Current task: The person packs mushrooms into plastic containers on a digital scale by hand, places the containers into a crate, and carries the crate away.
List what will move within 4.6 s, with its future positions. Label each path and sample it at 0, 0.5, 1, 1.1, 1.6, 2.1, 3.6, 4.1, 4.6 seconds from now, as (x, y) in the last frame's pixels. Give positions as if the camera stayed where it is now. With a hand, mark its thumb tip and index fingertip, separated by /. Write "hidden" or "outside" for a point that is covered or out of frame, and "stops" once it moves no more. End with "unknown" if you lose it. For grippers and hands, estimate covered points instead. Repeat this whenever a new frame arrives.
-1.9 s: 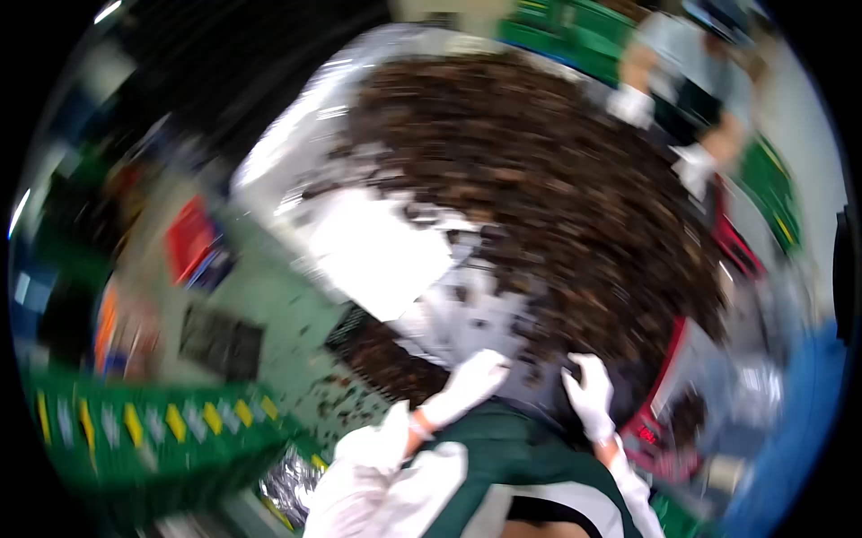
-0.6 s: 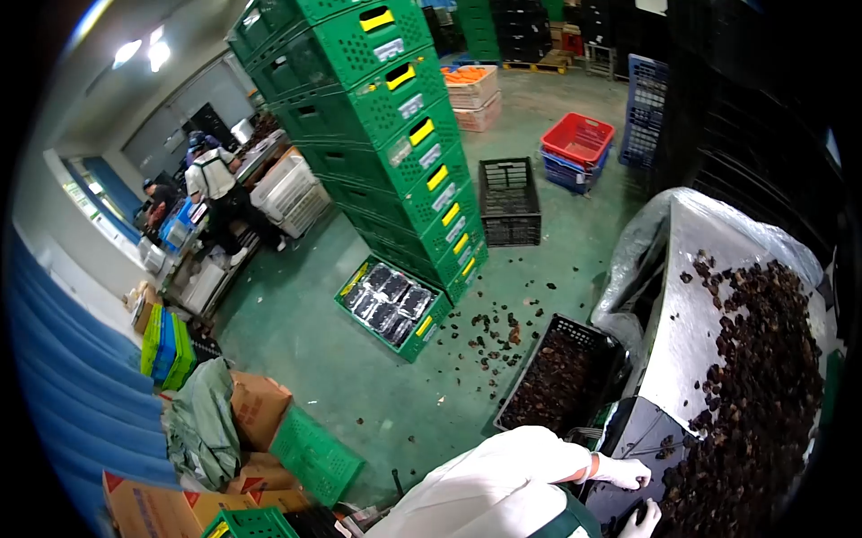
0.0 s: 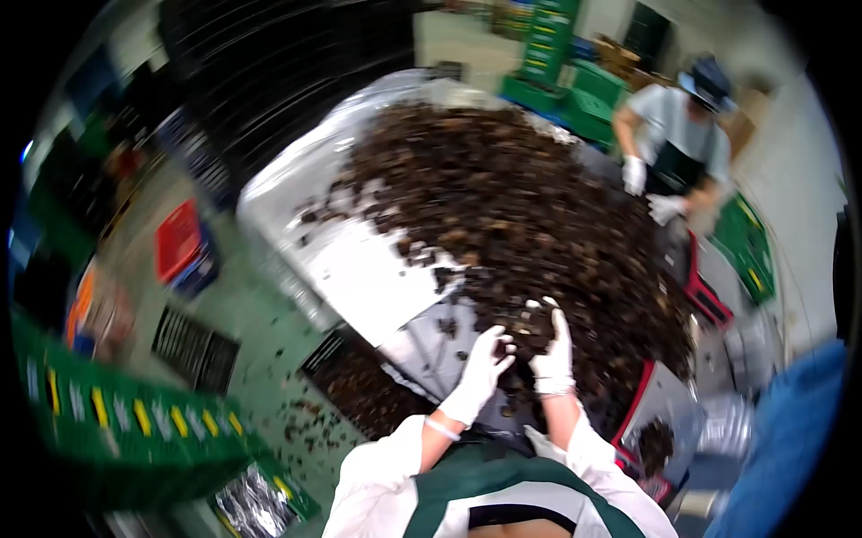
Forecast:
handful of dark mushrooms: (525, 336) (571, 353) (632, 389) (653, 401) (670, 446) hidden hidden hidden hidden
left hand: (491, 334)/(500, 329) (532, 329)/(551, 327) (616, 357)/(632, 353) (647, 368)/(659, 368) (670, 405)/(672, 414) (650, 439)/(668, 404) (502, 396)/(509, 377) (499, 381)/(500, 377) (545, 377)/(545, 384)
right hand: (559, 311)/(547, 299) (609, 353)/(597, 332) (664, 400)/(659, 378) (680, 416)/(678, 394) (700, 458)/(689, 447) (690, 474)/(695, 466) (579, 397)/(570, 383) (532, 392)/(534, 384) (602, 400)/(582, 380)

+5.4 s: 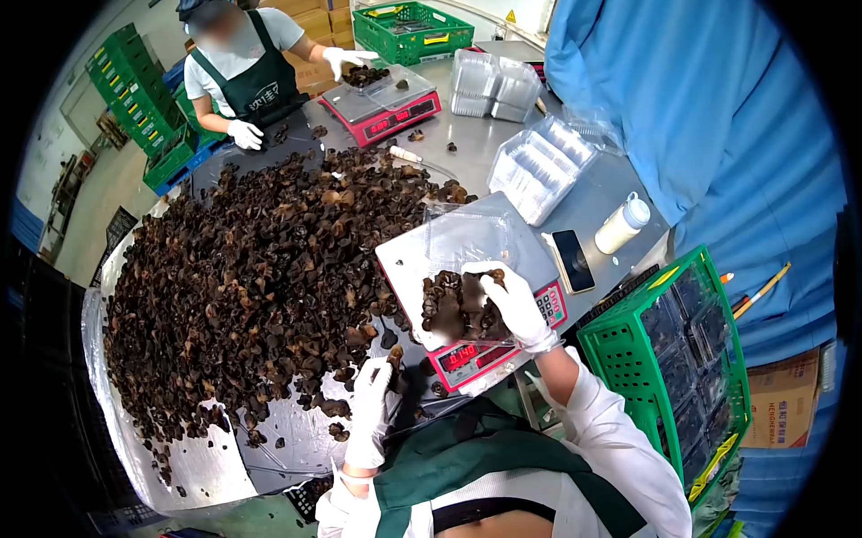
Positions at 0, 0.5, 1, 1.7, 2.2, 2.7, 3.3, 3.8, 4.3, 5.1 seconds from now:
clear plastic clamshell container: (465, 276) (465, 276) (465, 276) (465, 276) (465, 276) (465, 276) (465, 276) (485, 297) (469, 303) (700, 333)
left hand: (387, 366)/(391, 366) (399, 390)/(394, 376) (384, 359)/(376, 339) (363, 351)/(347, 334) (322, 363)/(322, 360) (427, 325)/(424, 301) (412, 335)/(398, 316) (420, 331)/(403, 310) (437, 347)/(430, 340) (592, 365)/(598, 356)
right hand: (482, 280)/(470, 273) (371, 442)/(337, 410) (526, 248)/(526, 230) (543, 289)/(536, 278) (556, 287)/(547, 279) (531, 293)/(527, 279) (540, 266)/(536, 246) (544, 267)/(538, 245) (527, 326)/(521, 327) (711, 357)/(720, 332)

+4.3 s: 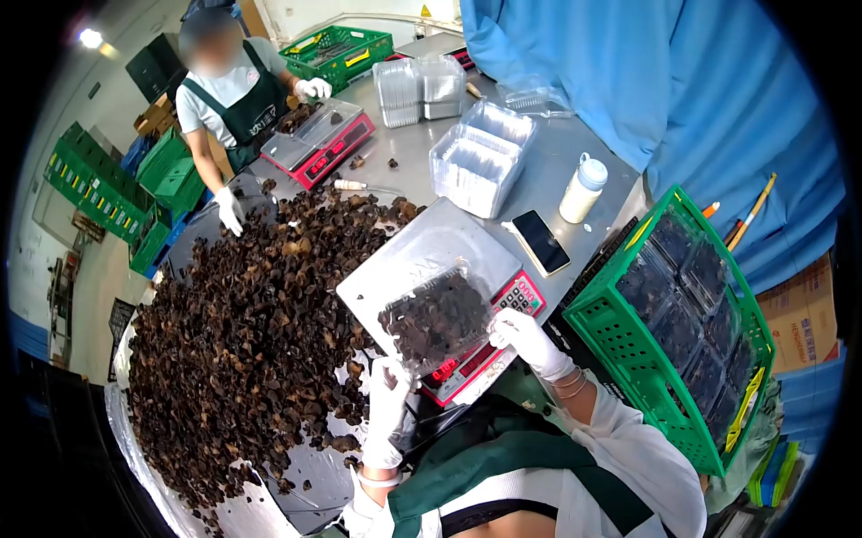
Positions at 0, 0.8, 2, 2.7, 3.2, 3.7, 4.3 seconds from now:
clear plastic clamshell container: (434, 319) (685, 291) hidden hidden hidden hidden hidden
clear plastic clamshell container: hidden hidden (473, 164) (401, 322) (397, 313) stops
left hand: (408, 371)/(401, 366) (563, 357)/(569, 346) (372, 469)/(370, 462) (352, 450)/(346, 437) (321, 526)/(318, 526) (367, 471)/(358, 459) (368, 451)/(360, 441)
right hand: (495, 329)/(489, 330) (701, 314)/(708, 282) (475, 177)/(485, 171) (427, 378)/(426, 363) (367, 454)/(360, 441) (344, 452)/(326, 447) (378, 332)/(369, 316)

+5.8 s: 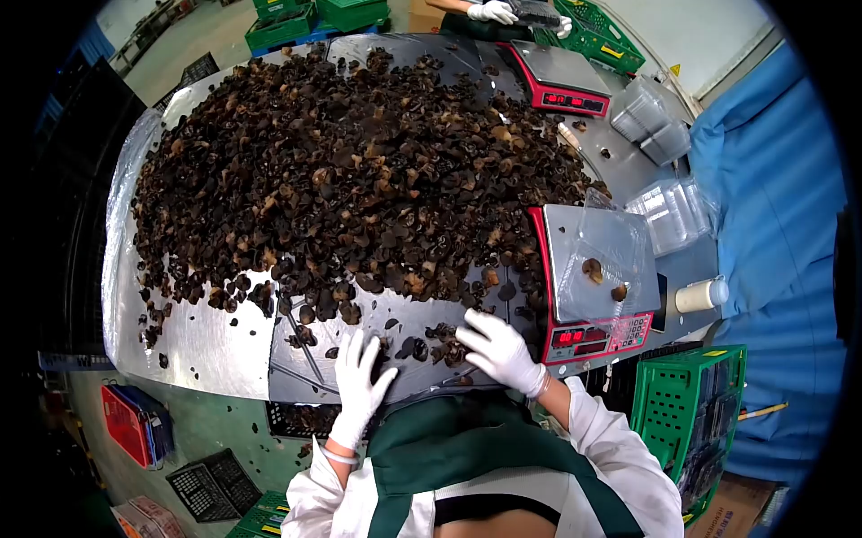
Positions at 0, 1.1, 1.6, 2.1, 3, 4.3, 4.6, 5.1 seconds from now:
handful of dark mushrooms: hidden (457, 364) (457, 364) (453, 365) (475, 329) hidden hidden hidden
left hand: (395, 372)/(376, 343) (407, 374)/(402, 350) (377, 387)/(359, 362) (395, 381)/(382, 362) (373, 338)/(386, 328) (374, 308)/(389, 292) (297, 401)/(282, 394) (404, 382)/(401, 360)
right hand: (470, 358)/(461, 331) (477, 341)/(475, 325) (467, 320)/(465, 307) (452, 386)/(455, 340) (489, 297)/(460, 296) (655, 275)/(637, 261) (601, 281)/(601, 264) (417, 331)/(403, 311)

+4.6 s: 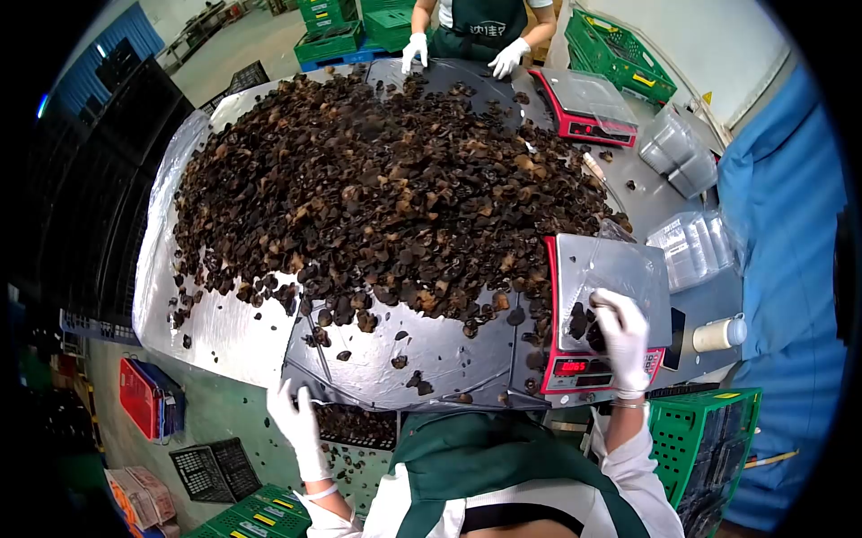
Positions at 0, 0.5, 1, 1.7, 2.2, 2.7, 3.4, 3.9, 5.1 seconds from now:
left hand: (303, 393)/(291, 385) (406, 391)/(405, 370) (403, 364)/(400, 353) (300, 399)/(294, 388) (367, 323)/(354, 297) (406, 354)/(410, 329) (324, 330)/(326, 333) (365, 320)/(350, 307) (578, 294)/(577, 287)
right hand: (599, 311)/(601, 294) (424, 345)/(413, 324) (461, 310)/(461, 283) (507, 289)/(496, 280) (473, 354)/(472, 337) (479, 310)/(480, 303) (486, 304)/(468, 302) (382, 305)/(368, 278) (629, 313)/(625, 300)

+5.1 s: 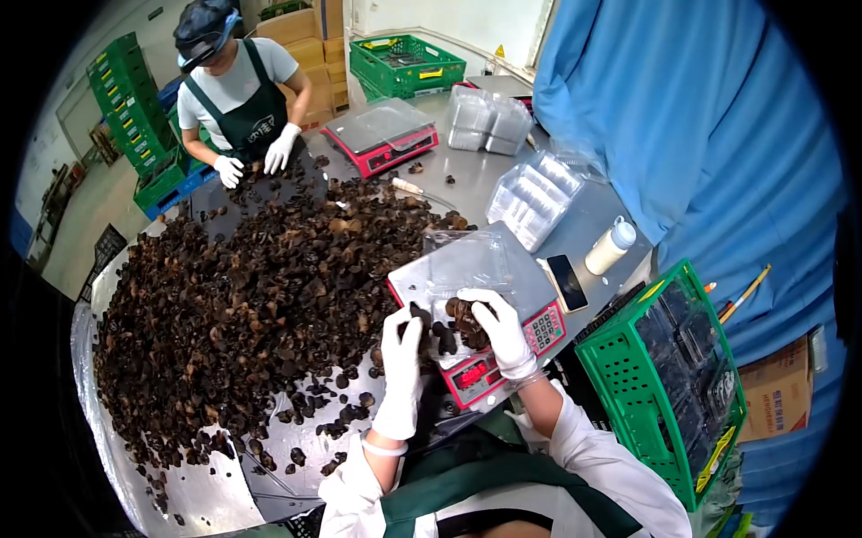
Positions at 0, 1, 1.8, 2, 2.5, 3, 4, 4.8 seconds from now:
clear plastic clamshell container: (461, 296) (461, 296) (461, 296) (461, 296) (461, 296) (461, 296) (461, 296) (469, 325)
left hand: (418, 323)/(416, 316) (303, 415)/(277, 400) (279, 425)/(270, 416) (297, 418)/(285, 405) (298, 436)/(300, 423) (439, 323)/(436, 299) (366, 383)/(350, 370) (440, 364)/(440, 353)
right hand: (473, 310)/(464, 300) (288, 378)/(272, 367) (311, 416)/(294, 404) (328, 365)/(319, 367) (353, 412)/(354, 408) (472, 334)/(475, 306) (516, 316)/(518, 289) (514, 333)/(511, 339)

